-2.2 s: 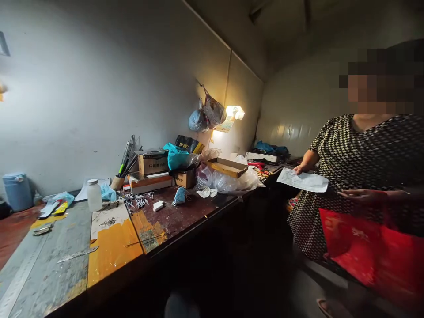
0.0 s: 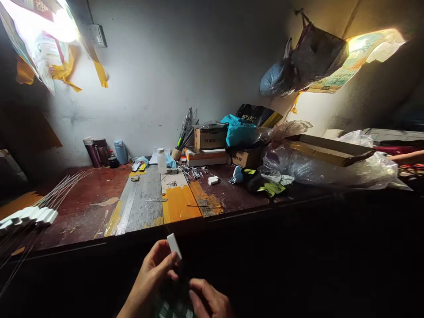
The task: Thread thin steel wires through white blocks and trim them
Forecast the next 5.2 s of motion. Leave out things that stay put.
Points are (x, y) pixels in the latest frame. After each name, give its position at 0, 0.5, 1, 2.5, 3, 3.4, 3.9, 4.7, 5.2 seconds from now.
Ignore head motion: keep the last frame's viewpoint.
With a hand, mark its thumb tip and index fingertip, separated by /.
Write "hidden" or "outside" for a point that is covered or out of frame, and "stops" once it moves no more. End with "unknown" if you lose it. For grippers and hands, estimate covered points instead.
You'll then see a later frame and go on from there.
small white block: (174, 246) (167, 234) (194, 258) (186, 239) (182, 237) (178, 240) (184, 239) (182, 239) (177, 239)
thin steel wire: hidden (180, 260) hidden (192, 251) (187, 248) (183, 252) (189, 252) (187, 251) (184, 254)
left hand: (176, 250)/(177, 247) (168, 233)/(171, 229) (194, 255)/(196, 254) (189, 234)/(188, 241) (184, 232)/(183, 238) (180, 235)/(179, 241) (186, 235)/(185, 240) (185, 234)/(185, 239) (180, 234)/(179, 239)

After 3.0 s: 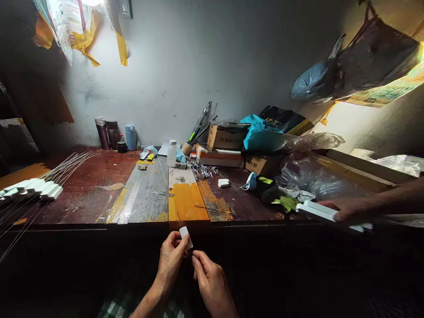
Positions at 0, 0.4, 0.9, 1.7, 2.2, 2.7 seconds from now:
right hand: (194, 256)/(188, 257) (190, 261)/(183, 262) (195, 263)/(189, 259) (193, 260)/(186, 255) (189, 265)/(184, 273) (195, 264)/(186, 261)

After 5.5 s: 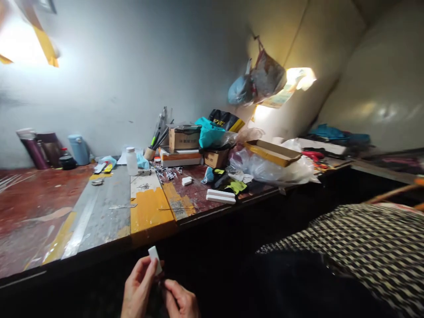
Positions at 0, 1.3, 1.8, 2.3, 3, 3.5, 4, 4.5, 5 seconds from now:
small white block: (155, 260) hidden (158, 248) (160, 255) (170, 249) (167, 241) (155, 245) (152, 253) (153, 259)
thin steel wire: hidden hidden (161, 268) (163, 276) (176, 263) (173, 255) (160, 259) (158, 268) (159, 274)
left hand: (158, 262)/(157, 261) (72, 185)/(62, 179) (117, 256)/(123, 250) (153, 284)/(159, 282) (172, 245)/(177, 249) (170, 236)/(174, 243) (157, 240)/(161, 246) (154, 246)/(159, 253) (155, 252)/(161, 256)

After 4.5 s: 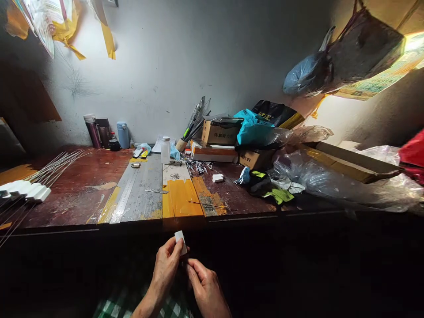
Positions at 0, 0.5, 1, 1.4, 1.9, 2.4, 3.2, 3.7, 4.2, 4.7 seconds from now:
small white block: (181, 242) (182, 248) (184, 236) (177, 238) (177, 233) (187, 238) (176, 235) (187, 242) (180, 243) (184, 257)
thin steel wire: (185, 259) (186, 264) (190, 251) (181, 253) (186, 257) (191, 261) (180, 253) (192, 260) (185, 259) (189, 275)
left hand: (184, 237)/(187, 245) (184, 243)/(188, 247) (187, 231)/(191, 237) (180, 234)/(184, 239) (178, 228)/(184, 230) (188, 234)/(193, 241) (177, 230)/(182, 234) (189, 237)/(193, 245) (182, 238)/(188, 244) (186, 252)/(192, 258)
right hand: (186, 264)/(179, 263) (185, 270)/(180, 267) (191, 258)/(184, 254) (182, 259)/(176, 258) unknown

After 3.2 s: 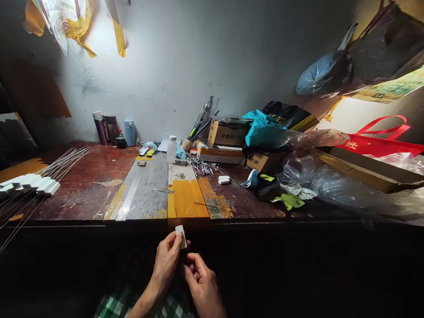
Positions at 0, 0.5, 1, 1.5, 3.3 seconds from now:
small white block: (181, 237) (192, 244) (186, 245) (189, 260) (193, 242)
thin steel wire: (185, 254) (197, 263) (190, 262) (194, 278) (197, 263)
left hand: (183, 232)/(187, 236) (195, 239)/(199, 248) (188, 240)/(193, 247) (191, 254)/(196, 261) (195, 236)/(199, 244)
right hand: (184, 262)/(181, 263) (195, 270)/(192, 267) (189, 268)/(184, 268) (194, 281)/(185, 284) (199, 275)/(193, 277)

